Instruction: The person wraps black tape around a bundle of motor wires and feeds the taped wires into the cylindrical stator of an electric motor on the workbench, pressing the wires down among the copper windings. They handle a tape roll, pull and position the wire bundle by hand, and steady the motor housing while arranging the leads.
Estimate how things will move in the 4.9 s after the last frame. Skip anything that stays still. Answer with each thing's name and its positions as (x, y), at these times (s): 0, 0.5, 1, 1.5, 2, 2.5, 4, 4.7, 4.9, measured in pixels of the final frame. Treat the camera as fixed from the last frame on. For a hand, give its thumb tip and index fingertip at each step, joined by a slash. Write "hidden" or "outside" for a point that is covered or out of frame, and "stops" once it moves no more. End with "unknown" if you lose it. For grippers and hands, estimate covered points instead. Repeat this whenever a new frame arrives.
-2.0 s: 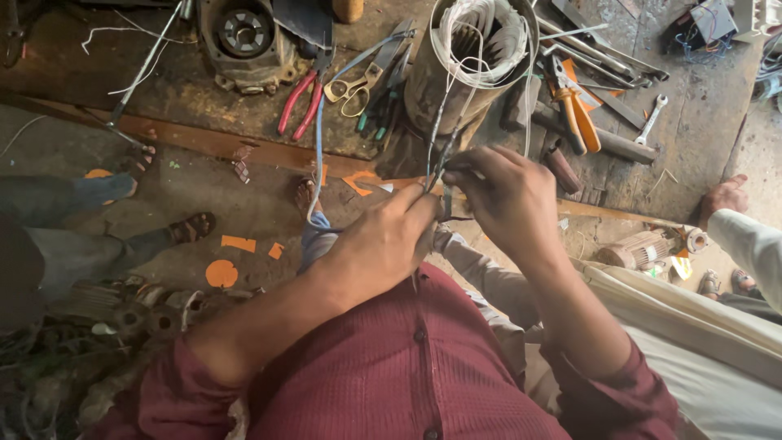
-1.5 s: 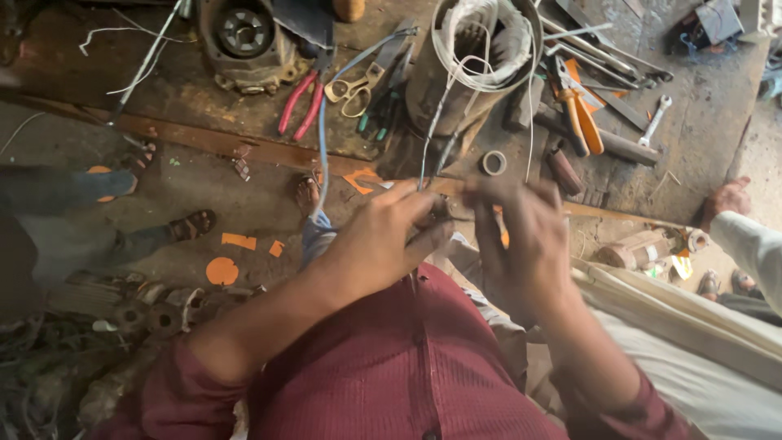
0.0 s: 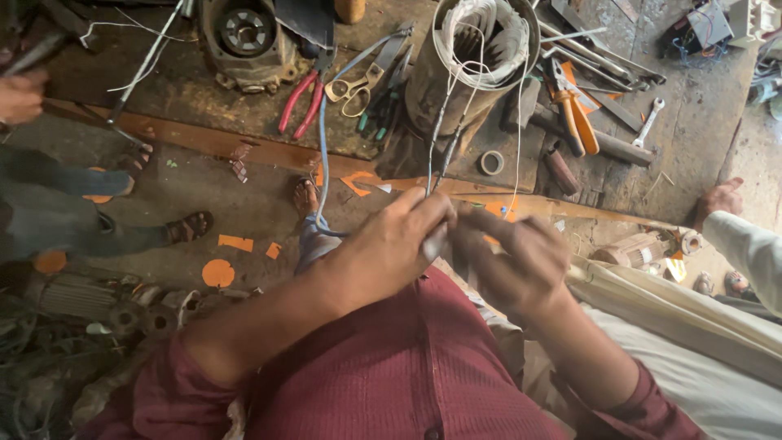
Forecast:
bundle of motor lead wires: (437, 165) (481, 170) (475, 164) (490, 159) (464, 175) (491, 159) (464, 160) (463, 148) (465, 150)
short grey strip of tape: (442, 244) (489, 193) (493, 266) (499, 183) (472, 288) (503, 180) (472, 262) (486, 176) (455, 283)
left hand: (434, 231)/(438, 216) (484, 229)/(487, 204) (483, 231)/(479, 210) (495, 229)/(497, 202) (475, 234)/(476, 222) (494, 230)/(501, 191) (479, 227)/(477, 210) (481, 227)/(477, 215) (482, 226)/(484, 213)
right hand: (443, 231)/(449, 213) (504, 194)/(508, 182) (508, 221)/(512, 220) (519, 186)/(519, 178) (486, 244)/(485, 241) (518, 179)/(516, 170) (497, 222)/(487, 218) (517, 208)/(518, 185) (499, 216)/(487, 209)

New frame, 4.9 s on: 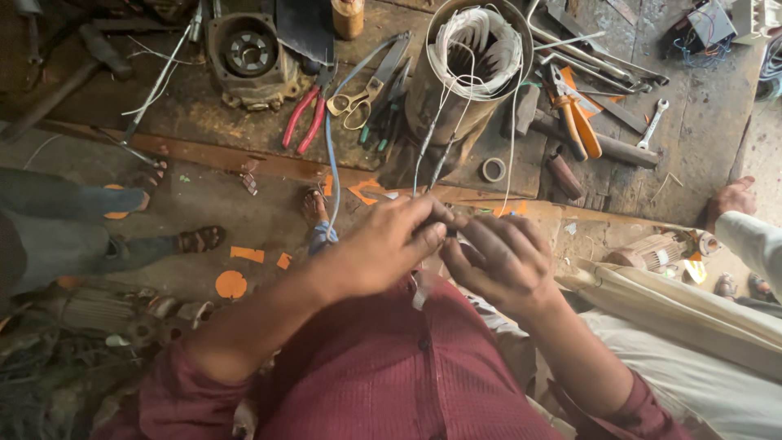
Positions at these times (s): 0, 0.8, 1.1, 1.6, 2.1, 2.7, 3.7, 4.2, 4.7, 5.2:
bundle of motor lead wires: (426, 170) (425, 165) (422, 163) (432, 165) (419, 163) (425, 167) (434, 171) (432, 162) (428, 160) (423, 133)
short grey strip of tape: (423, 287) (448, 182) (451, 223) (434, 173) (442, 213) (452, 200) (476, 239) (465, 223) (465, 201) (464, 180)
left hand: (446, 235)/(450, 223) (453, 231)/(447, 218) (441, 226)/(453, 211) (450, 234)/(458, 185) (446, 226)/(457, 223) (446, 230)/(447, 194) (467, 235)/(466, 223) (455, 225)/(465, 220) (450, 219)/(447, 201) (457, 207)/(452, 194)
right hand: (459, 227)/(444, 221) (475, 199)/(477, 175) (450, 235)/(450, 229) (470, 201)/(462, 186) (459, 225)/(451, 210) (465, 198)/(457, 186) (477, 258)/(474, 248) (483, 244)/(484, 234) (477, 186)/(478, 173) (495, 178)/(491, 158)

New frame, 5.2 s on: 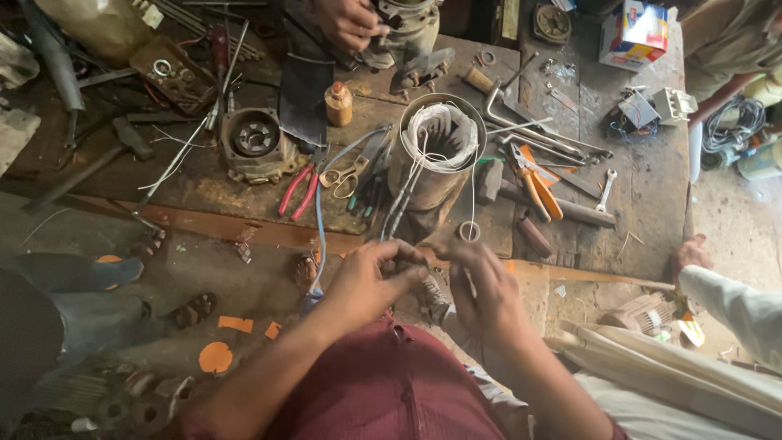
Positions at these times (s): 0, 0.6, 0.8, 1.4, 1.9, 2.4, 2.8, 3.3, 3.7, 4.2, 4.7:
bundle of motor lead wires: (391, 218) (405, 226) (407, 232) (403, 230) (411, 237) (407, 235) (405, 231) (403, 228) (410, 231) (412, 228) (407, 225)
short grey strip of tape: (426, 255) (431, 253) (438, 261) (464, 286) (452, 285) (441, 283) hidden hidden hidden hidden hidden
left hand: (423, 279)/(419, 267) (425, 285)/(422, 264) (432, 283)/(431, 250) (426, 280)/(427, 271) (442, 296)/(441, 258) (439, 282)/(443, 279) (433, 283)/(430, 269) (445, 288)/(438, 275) (456, 281)/(443, 259) (451, 275)/(432, 266) (429, 273)/(431, 248)
right hand: (451, 254)/(445, 238) (449, 258)/(447, 246) (442, 265)/(446, 256) (443, 291)/(450, 283) (447, 268)/(450, 258) (446, 282)/(452, 277) (450, 266)/(448, 258) (462, 274)/(463, 263) (455, 293)/(450, 293) (476, 328)/(473, 316) (481, 309)/(465, 285)

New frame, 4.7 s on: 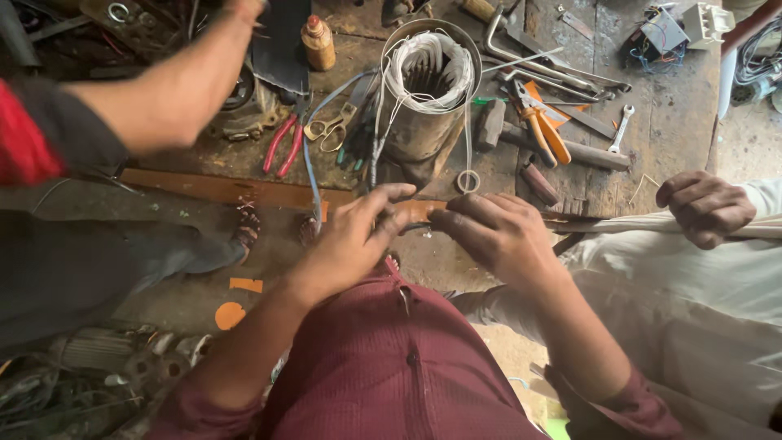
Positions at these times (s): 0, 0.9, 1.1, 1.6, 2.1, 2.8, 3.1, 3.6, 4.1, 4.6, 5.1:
black tape roll: (468, 182) (453, 175) (438, 186) (423, 215) (317, 228) (292, 220) (312, 183) (341, 254) (332, 247) (299, 236) (294, 225)
bundle of motor lead wires: (375, 165) (353, 171) (334, 159) (278, 138) (269, 151) (275, 153) (283, 152) (301, 162) (297, 159) (304, 164) (295, 157)
left hand: (401, 218)/(405, 190) (356, 226)/(362, 214) (329, 222)/(339, 207) (278, 191)/(291, 181) (265, 217)/(281, 186) (269, 220)/(280, 192) (283, 220)/(272, 177) (287, 226)/(295, 215) (284, 217)/(285, 208) (280, 223)/(290, 192) (274, 213)/(287, 202)
right hand: (461, 255)/(442, 229) (453, 197)/(463, 173) (430, 200)/(435, 199) (437, 248)/(419, 232) (324, 247)/(324, 231) (284, 246)/(297, 218) (340, 203)/(343, 202) (336, 236)/(340, 234) (334, 261)/(335, 237) (299, 243)/(301, 237) (289, 244)/(293, 236)

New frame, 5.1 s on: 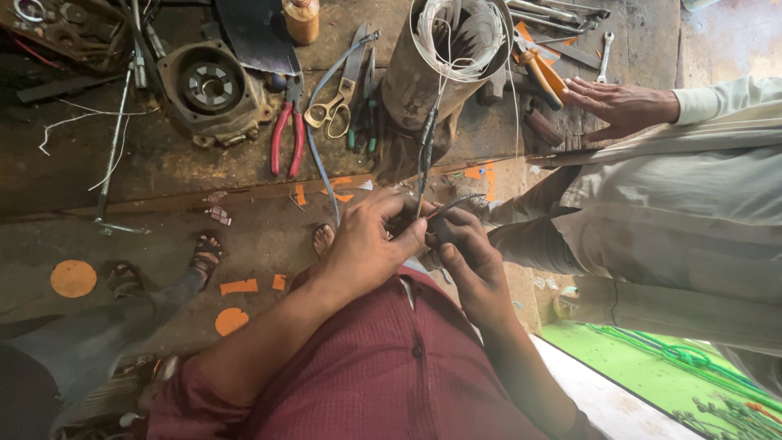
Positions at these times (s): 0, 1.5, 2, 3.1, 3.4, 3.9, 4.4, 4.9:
black tape roll: (441, 230) (425, 190) (458, 210) (429, 188) (459, 206) (438, 183) (451, 188) (450, 174)
bundle of motor lead wires: (425, 159) (422, 149) (430, 150) (421, 145) (416, 129) (430, 127) (422, 140) (421, 141)
left hand: (425, 224)/(428, 208) (434, 201)/(423, 215) (437, 222)/(441, 209) (434, 201)/(426, 198) (425, 204)/(407, 154) (446, 212)/(449, 184) (449, 207)/(439, 197) (446, 196)/(431, 182)
right hand: (444, 250)/(430, 239) (466, 215)/(481, 210) (467, 222)/(480, 205) (454, 227)/(469, 215) (475, 219)/(490, 207) (473, 224)/(488, 210) (461, 217)/(466, 219) (481, 222)/(498, 216)

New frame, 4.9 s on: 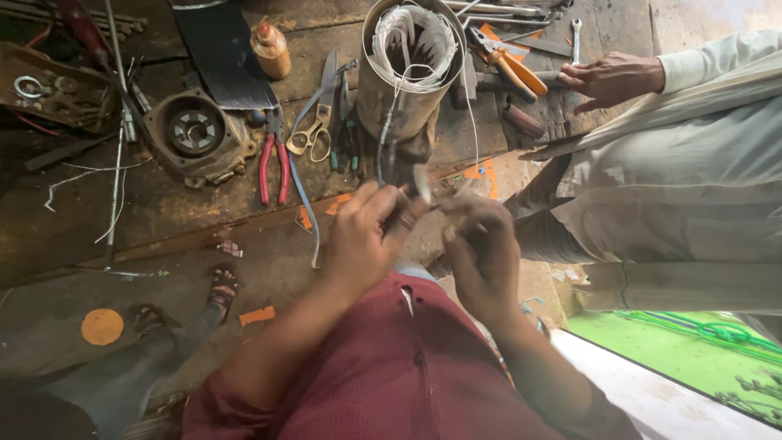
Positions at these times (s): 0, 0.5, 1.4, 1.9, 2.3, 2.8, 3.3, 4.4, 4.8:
black tape roll: (418, 186) (470, 237) (509, 218) (466, 170) (488, 170) (481, 167) (491, 183) (500, 187) (472, 163)
bundle of motor lead wires: (386, 159) (409, 159) (450, 171) (438, 154) (437, 146) (430, 143) (432, 147) (445, 142) (440, 142)
left hand: (417, 208)/(402, 196) (447, 209)/(434, 198) (493, 214)/(484, 196) (485, 193)/(457, 186) (481, 197)/(474, 178) (481, 192)/(462, 176) (466, 202)/(475, 176) (491, 198)/(482, 181) (481, 176)/(459, 187)
right hand: (457, 227)/(471, 219) (485, 221)/(497, 209) (523, 209)/(528, 190) (507, 203)/(513, 187) (510, 185)/(510, 168) (495, 194)/(503, 176) (514, 177)/(516, 170) (514, 183)/(519, 170) (502, 184)/(507, 164)

